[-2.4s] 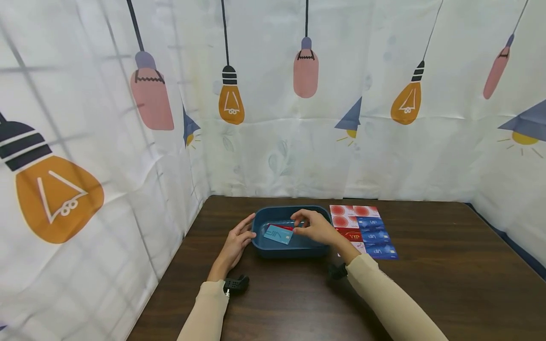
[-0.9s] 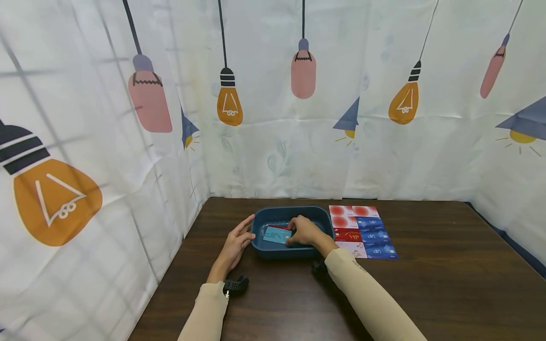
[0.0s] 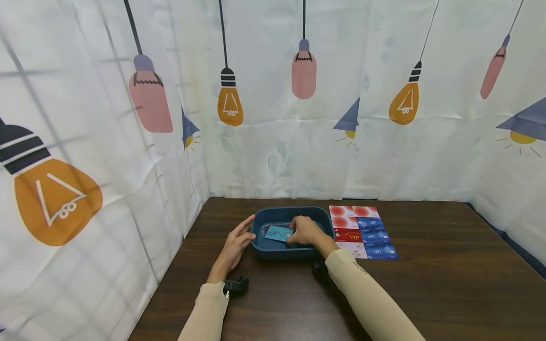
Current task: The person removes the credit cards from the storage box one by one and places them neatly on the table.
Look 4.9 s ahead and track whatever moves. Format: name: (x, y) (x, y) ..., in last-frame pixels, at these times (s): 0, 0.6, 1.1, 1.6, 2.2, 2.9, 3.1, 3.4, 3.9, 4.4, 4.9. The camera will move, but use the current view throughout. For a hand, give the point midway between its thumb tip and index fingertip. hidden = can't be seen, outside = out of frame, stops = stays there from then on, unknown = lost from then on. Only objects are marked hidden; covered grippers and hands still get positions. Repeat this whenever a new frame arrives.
light blue VIP card: (279, 234) (279, 233) (279, 231) (280, 228) (281, 226) (279, 218) (280, 216) (287, 213) (302, 214) (321, 223) (336, 232)
right hand: (280, 238) (278, 236) (278, 234) (279, 229) (278, 226) (278, 219) (281, 216) (287, 213) (305, 215) (325, 223) (341, 233)

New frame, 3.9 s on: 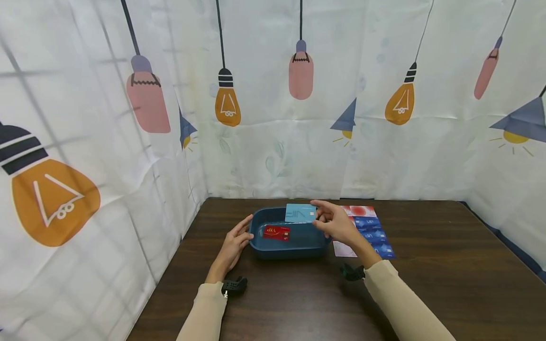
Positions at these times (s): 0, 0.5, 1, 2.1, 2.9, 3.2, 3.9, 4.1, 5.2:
light blue VIP card: (300, 213) (319, 222) (334, 231) (351, 243) (351, 257) (353, 258) (354, 263) stops
right hand: (303, 214) (323, 223) (338, 233) (356, 246) (356, 257) (358, 259) (359, 265) (358, 267) (357, 272)

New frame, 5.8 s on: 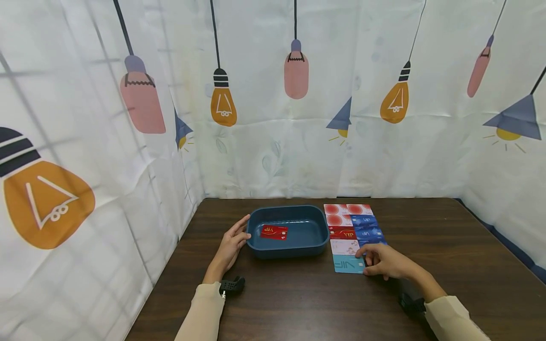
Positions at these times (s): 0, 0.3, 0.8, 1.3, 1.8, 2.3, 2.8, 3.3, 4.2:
right hand: (354, 268) (354, 268) (350, 253) (309, 228) (275, 224) (269, 223) (271, 228) (274, 235) (275, 237)

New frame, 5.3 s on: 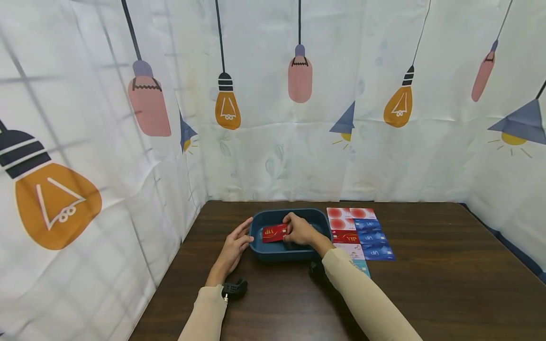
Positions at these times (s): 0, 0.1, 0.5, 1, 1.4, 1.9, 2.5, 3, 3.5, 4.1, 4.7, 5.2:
red VIP card: (276, 233) (276, 232) (275, 227) (280, 219) (293, 220) (313, 223) (332, 228) (348, 233) (360, 241) (371, 248) (380, 253) (382, 259)
right hand: (275, 233) (275, 232) (274, 225) (280, 218) (294, 219) (315, 222) (336, 227) (350, 234) (364, 241) (377, 247) (385, 252) (387, 257)

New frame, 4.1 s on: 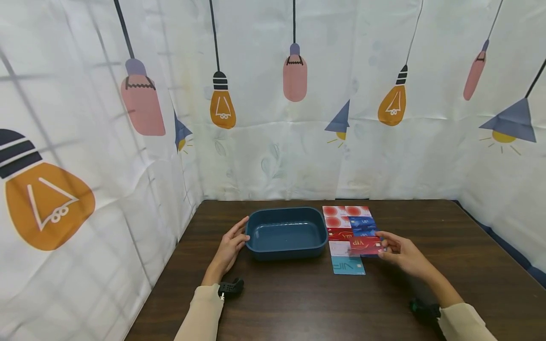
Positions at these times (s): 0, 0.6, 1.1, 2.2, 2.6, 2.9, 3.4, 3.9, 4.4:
red VIP card: (366, 245) (375, 251) (377, 256) (380, 264) stops
right hand: (371, 244) (380, 249) (382, 254) (386, 264) stops

